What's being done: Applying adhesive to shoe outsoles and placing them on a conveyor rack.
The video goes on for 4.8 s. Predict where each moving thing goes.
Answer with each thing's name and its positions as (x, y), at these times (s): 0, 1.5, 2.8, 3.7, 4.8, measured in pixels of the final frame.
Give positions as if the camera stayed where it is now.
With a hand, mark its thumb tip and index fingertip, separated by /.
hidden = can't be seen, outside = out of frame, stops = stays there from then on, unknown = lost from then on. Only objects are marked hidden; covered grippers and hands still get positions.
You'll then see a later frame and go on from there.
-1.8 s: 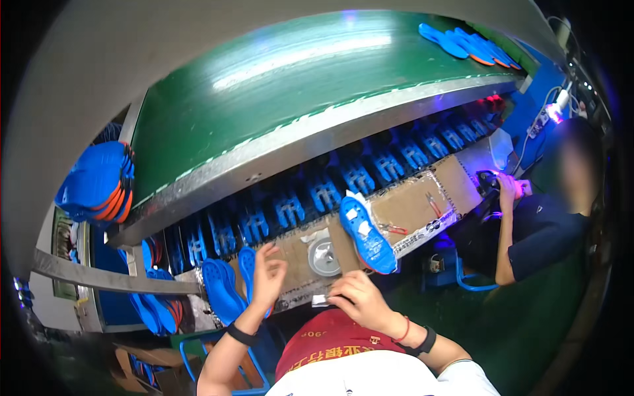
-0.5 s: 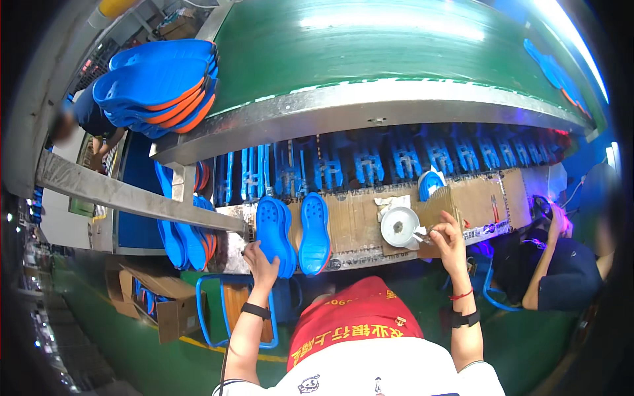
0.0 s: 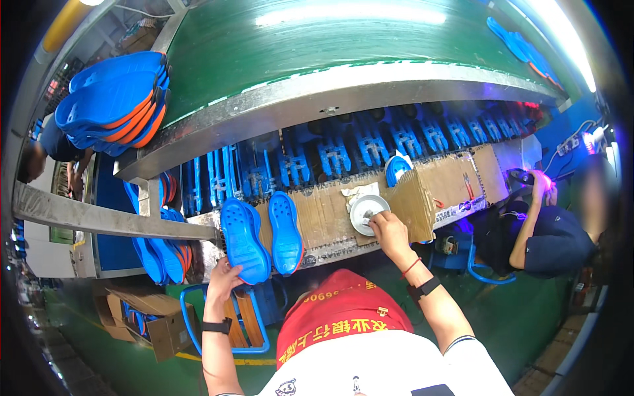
small metal clip applicator with white pad: (368, 217) (358, 237) (392, 236) (368, 218) (358, 241)
blue and orange shoe outsole: (244, 241) (323, 176) (514, 43) stops
blue and orange shoe outsole: (285, 233) (285, 233) (285, 223) (278, 233) (315, 176)
left hand: (242, 269)/(233, 255) (334, 233)/(315, 206) (290, 238)/(273, 223) (274, 261)/(271, 252) (332, 239)/(307, 208)
right hand: (372, 225)/(374, 223) (371, 241)/(375, 235) (407, 236)/(410, 233) (369, 227)/(372, 225) (370, 251)/(375, 245)

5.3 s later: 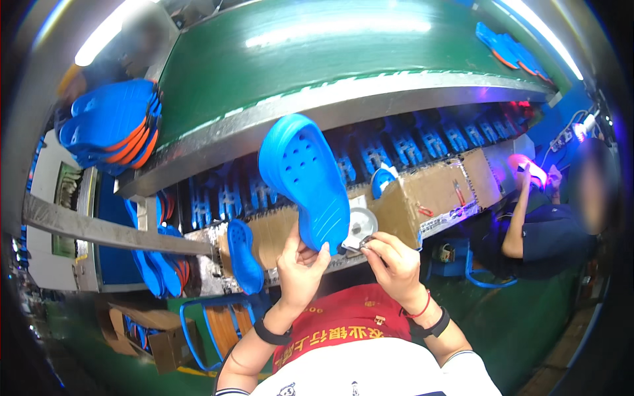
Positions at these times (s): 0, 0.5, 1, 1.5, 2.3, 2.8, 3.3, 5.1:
small metal clip applicator with white pad: (355, 244) (474, 236) (415, 237) (342, 255) (299, 273) (306, 267) (460, 236) (445, 215)
blue and orange shoe outsole: (309, 185) (517, 72) (497, 54) (471, 36) (471, 36) (471, 36) hidden hidden
blue and orange shoe outsole: (244, 256) (244, 256) (244, 256) (243, 258) (235, 225) (256, 215) (428, 105) (486, 47)
left hand: (326, 246)/(303, 216) (489, 104)/(483, 87) (340, 212)/(322, 189) (252, 286)/(247, 286) (278, 273)/(261, 257) (286, 268)/(269, 250) (441, 143)/(421, 124) (307, 245)/(306, 241)
right hand: (366, 250)/(370, 244) (481, 243)/(483, 241) (429, 241)/(432, 238) (355, 255)/(357, 251) (314, 279)/(313, 273) (321, 271)/(321, 263) (466, 241)/(469, 239) (453, 221)/(455, 220)

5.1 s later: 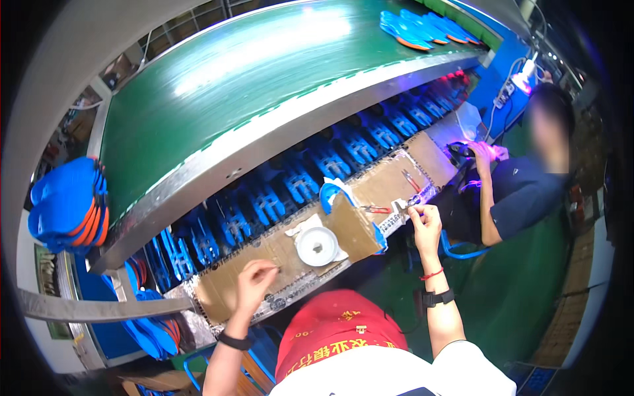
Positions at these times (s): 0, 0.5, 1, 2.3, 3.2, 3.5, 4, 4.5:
small metal clip applicator with white pad: (401, 207) (441, 219) (447, 240) (313, 262) (332, 240) (324, 239) (316, 247) (316, 248)
blue and orange shoe outsole: hidden hidden hidden (159, 324) (243, 306) (267, 261) (272, 260) (239, 269)
tiny dark clip: (277, 268) (412, 211) hidden hidden (398, 201) stops
left hand: (274, 273)/(272, 269) (408, 215)/(404, 216) (389, 201)/(385, 199) (166, 342)/(173, 337) (263, 337)/(260, 327) (277, 288)/(275, 282) (286, 293)/(273, 290) (276, 302)/(254, 283)
right hand: (410, 210)/(413, 209) (450, 223)/(450, 223) (455, 242)/(456, 243) (323, 260)/(325, 257) (342, 234)/(341, 232) (336, 236)/(336, 234) (323, 252)/(324, 249) (324, 253)/(325, 250)

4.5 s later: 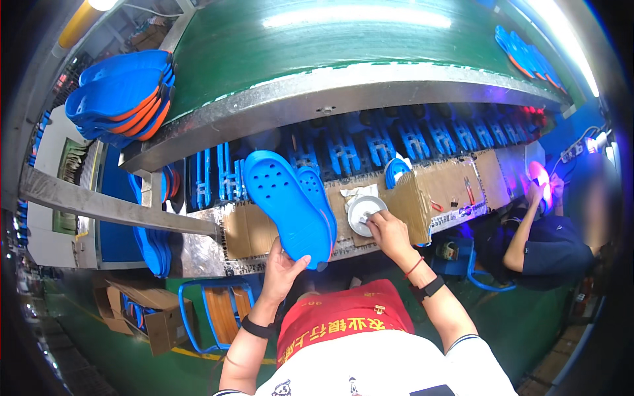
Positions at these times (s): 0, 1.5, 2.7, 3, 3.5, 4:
small metal clip applicator with white pad: (365, 218) (399, 221) (375, 242) (376, 243) (356, 249) (357, 251)
blue and orange shoe outsole: (288, 209) (357, 158) (501, 39) stops
blue and orange shoe outsole: (317, 203) (317, 203) (313, 212) (311, 208) (316, 182) (325, 176)
left hand: (310, 256)/(295, 230) (362, 224)/(342, 191) (307, 235)/(296, 229) (299, 230)/(289, 221) (331, 242)/(302, 212) (336, 240)/(308, 209)
right hand: (371, 225)/(372, 223) (415, 230)/(419, 225) (386, 246)/(389, 243) (386, 247)/(389, 244) (368, 260)/(371, 252) (370, 258)/(374, 250)

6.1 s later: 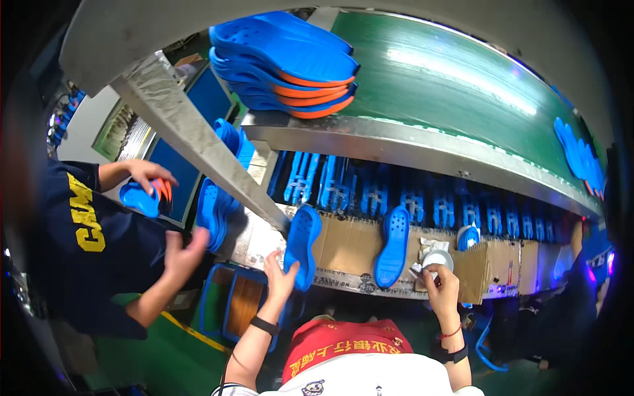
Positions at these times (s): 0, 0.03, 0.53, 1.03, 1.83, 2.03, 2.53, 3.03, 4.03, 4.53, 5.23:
small metal clip applicator with white pad: (417, 270) (420, 272) (431, 283) (431, 269) (440, 272) (434, 289) (432, 290) (482, 282) (441, 277) (428, 269) (438, 284)
blue and orange shoe outsole: (301, 246) (303, 247) (349, 242) (354, 240) (377, 230) (399, 224) (411, 222) (446, 219) (565, 151) stops
blue and orange shoe outsole: hidden hidden hidden hidden hidden (362, 237) (362, 237) (362, 237) (355, 239) (356, 241) (429, 217)
left hand: (298, 266)/(285, 258) (295, 263)/(277, 254) (337, 256)/(333, 243) (342, 250)/(337, 243) (386, 278)/(373, 243) (404, 277)/(386, 240) (415, 278)/(400, 242) (447, 272)/(440, 239) (347, 260)/(335, 239) (334, 252)/(328, 243) (412, 269)/(402, 236)
right hand: (426, 273)/(429, 272) (428, 274)/(431, 273) (439, 285)/(441, 285) (431, 275)/(434, 275) (444, 280)/(447, 278) (443, 296)/(449, 292) (439, 298)/(445, 292) (487, 292)/(491, 290) (444, 284)/(447, 284) (427, 276)/(430, 276) (446, 293)/(452, 288)

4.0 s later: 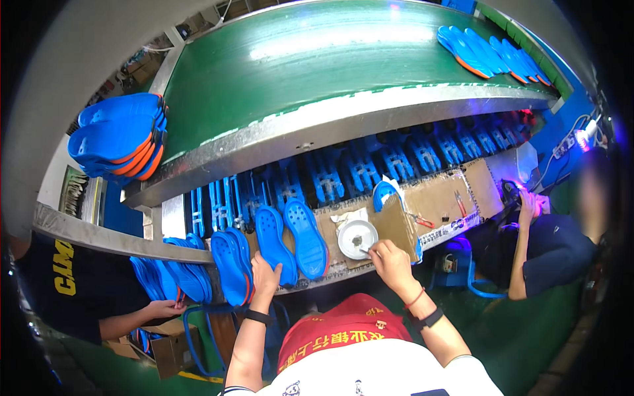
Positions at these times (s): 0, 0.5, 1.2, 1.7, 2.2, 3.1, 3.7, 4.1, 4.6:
small metal clip applicator with white pad: (366, 248) (355, 243) (341, 265) (334, 268) (408, 242) (374, 257) (359, 262) (327, 277) (327, 276)
blue and orange shoe outsole: (274, 244) (277, 244) (291, 206) (296, 203) (353, 179) (437, 49) stops
blue and orange shoe outsole: hidden hidden (266, 246) (266, 246) (266, 246) (272, 248) (297, 243) (293, 223) (298, 217)
left hand: (278, 265)/(258, 251) (263, 262)/(255, 256) (303, 261)/(280, 233) (310, 262)/(286, 235) (355, 235)/(333, 206) (282, 264)/(267, 252) (285, 259)/(279, 254) (306, 271)/(280, 243) (309, 269)/(282, 240)
right hand: (372, 254)/(376, 253) (357, 250)/(360, 248) (356, 271)/(358, 265) (347, 275)/(350, 268) (421, 250)/(424, 248) (386, 261)/(390, 259) (371, 265)/(374, 262) (340, 284)/(343, 277) (340, 283)/(342, 275)

